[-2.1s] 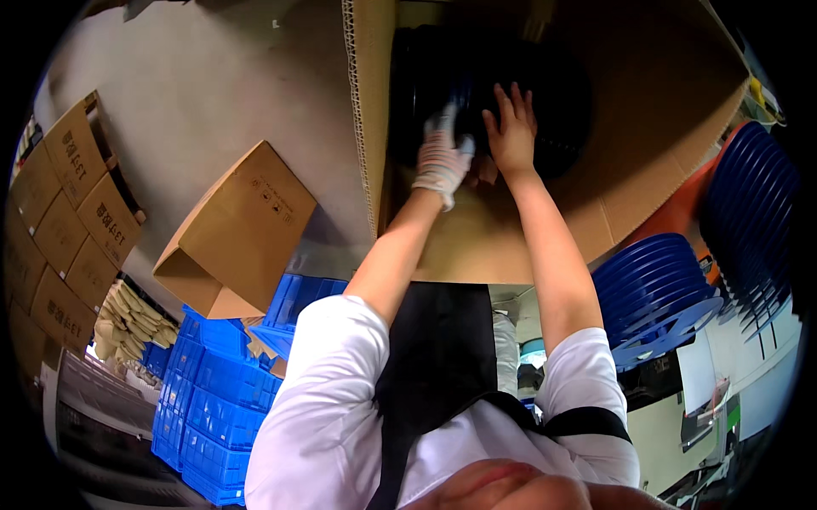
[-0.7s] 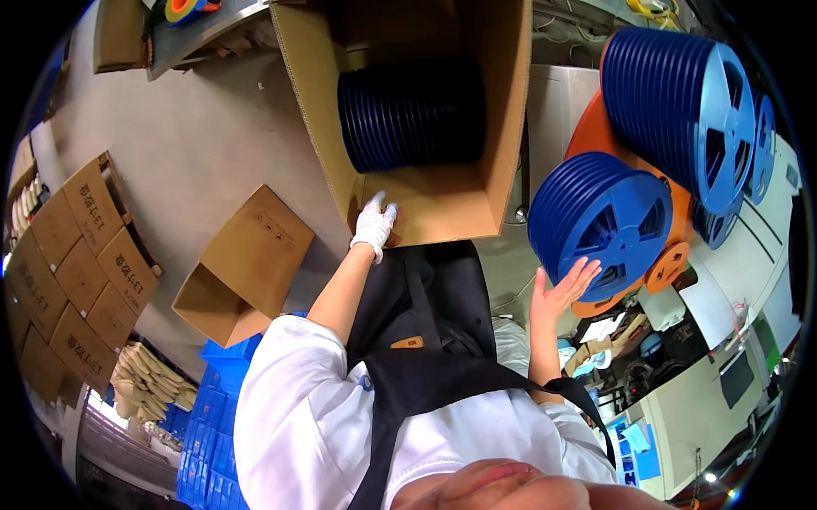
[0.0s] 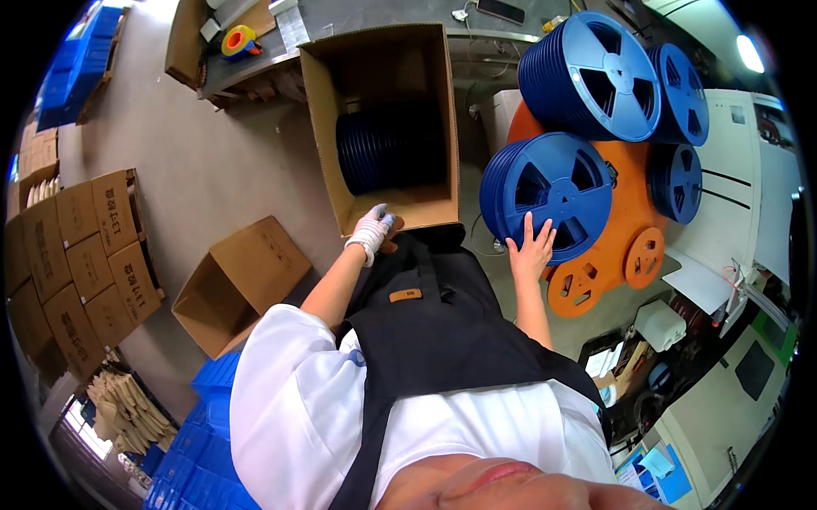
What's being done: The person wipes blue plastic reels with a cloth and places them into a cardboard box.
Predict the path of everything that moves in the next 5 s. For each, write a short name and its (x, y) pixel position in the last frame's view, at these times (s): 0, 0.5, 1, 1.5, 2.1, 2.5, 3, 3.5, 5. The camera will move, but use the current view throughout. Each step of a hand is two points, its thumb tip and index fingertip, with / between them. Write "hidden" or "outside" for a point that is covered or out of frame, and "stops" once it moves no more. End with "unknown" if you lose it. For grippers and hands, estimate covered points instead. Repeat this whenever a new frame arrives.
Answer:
brown cloth: (392, 232) (362, 204) (375, 132) (481, 197) (465, 250) (399, 139) (477, 181) (468, 198) (373, 151)
blue plastic reel: (558, 199) (578, 199) (581, 204) (468, 205) (502, 164) (506, 174) (391, 140) (392, 153) (457, 197)
left hand: (391, 219)/(386, 209) (359, 191)/(357, 182) (339, 113)/(363, 106) (508, 242)/(546, 220) (412, 217)/(436, 202) (454, 195)/(475, 129) (409, 156)/(449, 154) (388, 166)/(441, 162) (358, 143)/(373, 124)
right hand: (509, 241)/(530, 213) (568, 235)/(576, 214) (627, 281)/(626, 261) (556, 258)/(546, 236) (584, 251)/(574, 233) (601, 252)/(585, 225) (511, 261)/(523, 199) (461, 274)/(502, 217) (579, 257)/(550, 224)

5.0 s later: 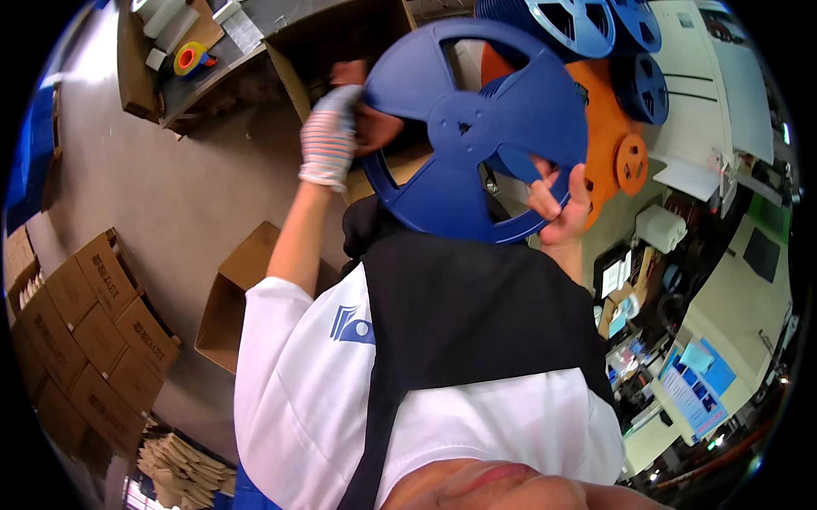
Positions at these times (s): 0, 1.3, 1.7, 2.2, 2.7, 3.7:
brown cloth: (366, 117) hidden (388, 136) (354, 161) (375, 165) (369, 165)
blue plastic reel: (470, 130) (422, 130) (427, 83) (402, 95) (421, 94) hidden
left hand: (350, 114)/(360, 92) (369, 136)/(368, 131) (410, 131)/(424, 116) (353, 163)/(342, 154) (369, 152)/(367, 156) (367, 168)/(353, 158)
right hand: (585, 159)/(551, 138) (475, 155)/(450, 171) (449, 115)/(440, 128) (400, 114)/(404, 92) (418, 118)/(419, 108) (404, 142)/(386, 122)

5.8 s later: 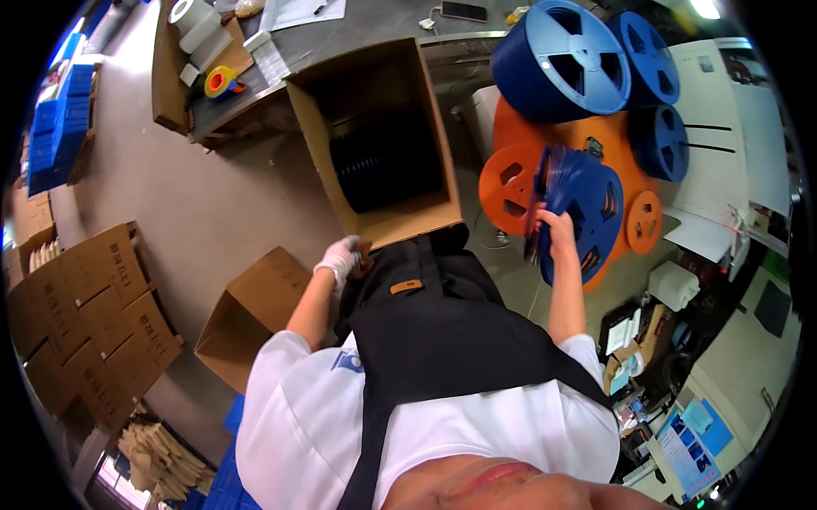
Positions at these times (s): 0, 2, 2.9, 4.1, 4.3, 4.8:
brown cloth: (361, 256) (440, 228) (408, 186) (352, 246) (349, 248) (342, 233)
stack of blue plastic reels: (574, 217) (528, 239) (525, 245) (541, 266) (539, 265) (545, 268)
blue plastic reel: hidden (529, 231) (526, 237) (426, 164) (424, 164) (385, 152)
left hand: (363, 243)/(365, 241) (433, 234)/(456, 211) (417, 210)/(444, 194) (344, 214)/(360, 197) (342, 214)/(357, 196) (340, 194)/(343, 185)
right hand: (540, 212)/(541, 210) (609, 307)/(591, 296) (607, 319)/(589, 306) (596, 285)/(585, 270) (595, 288)/(584, 271) (592, 295)/(583, 279)

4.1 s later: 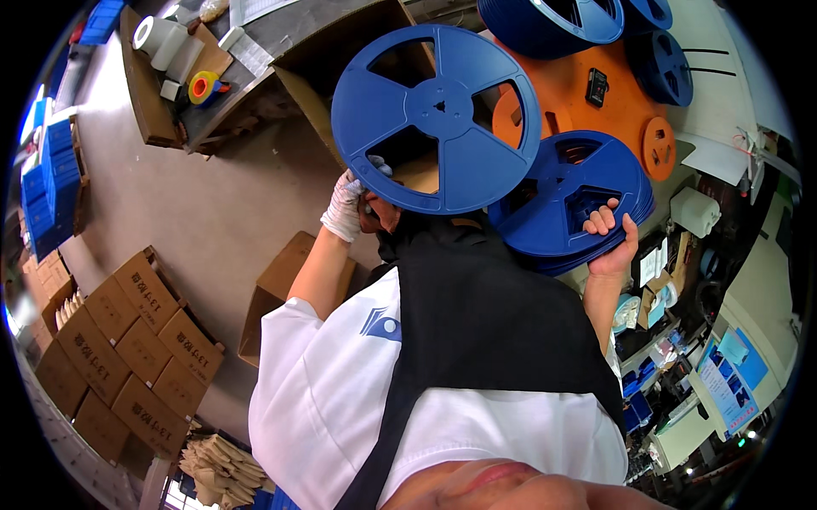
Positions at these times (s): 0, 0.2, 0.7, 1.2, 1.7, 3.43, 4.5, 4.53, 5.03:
brown cloth: (378, 213) (375, 215) (363, 202) (402, 132) (411, 124) (480, 159) (386, 191) (387, 188) (432, 202)
stack of blue plastic reels: (571, 203) (568, 202) (574, 206) (576, 218) (578, 226) (560, 193) (554, 187) (554, 187) (564, 196)
blue plastic reel: (437, 117) (435, 118) (391, 114) (393, 82) (398, 81) hidden hidden hidden hidden
blue plastic reel: (568, 193) (564, 193) (569, 196) (572, 210) (575, 218) (556, 193) (556, 178) (556, 177) (507, 136)
left hand: (364, 182)/(376, 162) (362, 183)/(373, 162) (355, 164)/(355, 154) (387, 105)/(389, 106) (390, 90)/(400, 100) (529, 168)/(544, 158) (453, 216)/(487, 188) (454, 214)/(488, 189) (431, 183)/(443, 169)
right hand: (626, 217)/(614, 203) (626, 220)/(613, 204) (624, 228)/(612, 212) (619, 248)/(608, 232) (617, 260)/(607, 244) (624, 276)/(613, 260) (643, 245)/(629, 232) (642, 244)/(628, 231) (636, 218)/(612, 177)

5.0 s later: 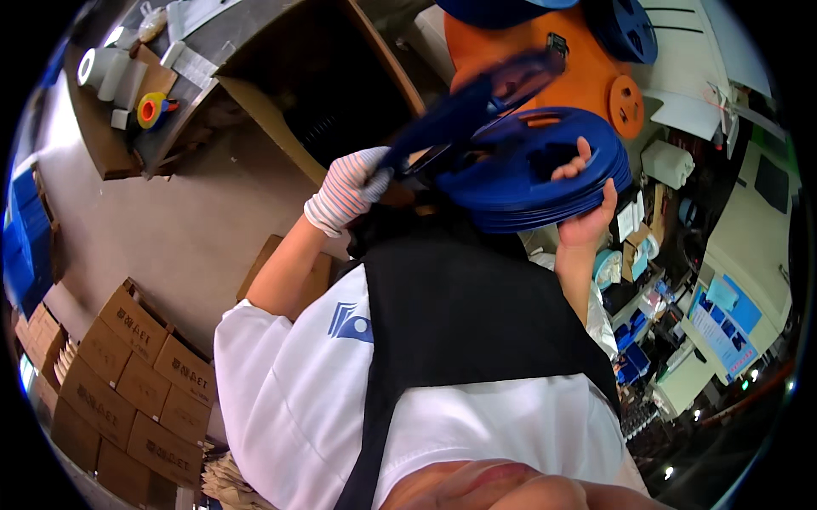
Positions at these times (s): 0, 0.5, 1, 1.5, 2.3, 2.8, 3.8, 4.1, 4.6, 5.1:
brown cloth: (396, 194) (333, 196) (332, 153) (362, 95) (405, 188) (476, 106) (532, 103) (416, 80) (401, 155) (374, 199)
stack of blue plastic reels: (534, 170) (522, 167) (524, 168) (530, 186) (527, 152) (503, 147) (509, 163) (518, 160) (522, 159) (542, 171)
blue plastic reel: (466, 115) (356, 86) (323, 96) (340, 61) hidden hidden hidden hidden hidden hidden
blue plastic reel: (530, 158) (516, 163) (519, 164) (526, 182) (521, 149) (498, 148) (503, 162) (511, 156) (517, 152) (408, 102)
left hand: (391, 174)/(402, 158) (302, 157)/(312, 144) (310, 133)/(314, 126) (346, 76)/(350, 79) (398, 210)/(401, 189) (462, 151)/(470, 122) (496, 132)/(512, 116) (403, 122)/(410, 97) (420, 203)/(445, 186) (342, 161)/(357, 146)
right hand: (612, 185)/(582, 145) (596, 185)/(579, 163) (595, 192)/(581, 172) (593, 215)/(583, 197) (612, 193)/(595, 167) (605, 202)/(582, 189) (599, 219)/(576, 211) (618, 213)/(594, 203) (626, 175)/(602, 163) (596, 168)/(574, 151)

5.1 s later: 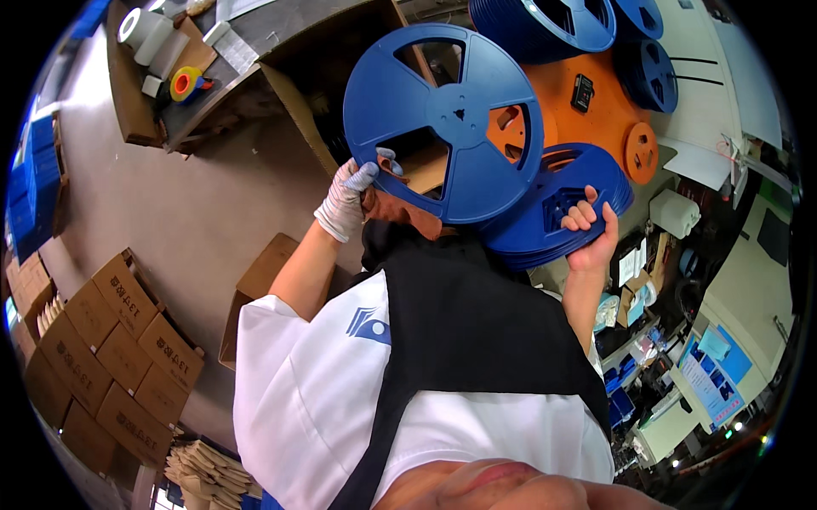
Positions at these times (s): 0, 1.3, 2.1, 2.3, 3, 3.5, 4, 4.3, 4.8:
brown cloth: (398, 208) (389, 122) (380, 114) (435, 74) (485, 114) (377, 180) (388, 208) (368, 203) (355, 205)
stack of blue plastic reels: (558, 204) (555, 217) (551, 178) (524, 172) (520, 186) (537, 183) (561, 198) (549, 198) (535, 193)
blue plastic reel: (444, 121) (368, 82) hidden hidden hidden hidden hidden hidden hidden
blue plastic reel: (554, 195) (551, 211) (550, 172) (523, 169) (514, 183) (536, 171) (455, 130) (442, 125) (408, 119)
left hand: (374, 166)/(389, 155) (368, 96)/(371, 97) (376, 107)/(375, 93) (453, 122)/(464, 93) (486, 132)/(505, 115) (437, 210)/(472, 183) (392, 163)/(397, 146) (362, 157)/(369, 146) (339, 163)/(342, 156)
right hand: (608, 206)/(590, 188) (602, 240)/(590, 222) (628, 245)/(614, 237) (621, 244)/(601, 242) (606, 243)/(582, 243) (637, 207)/(613, 204) (606, 194)/(585, 175) (596, 203)/(579, 187) (580, 200)/(564, 187)

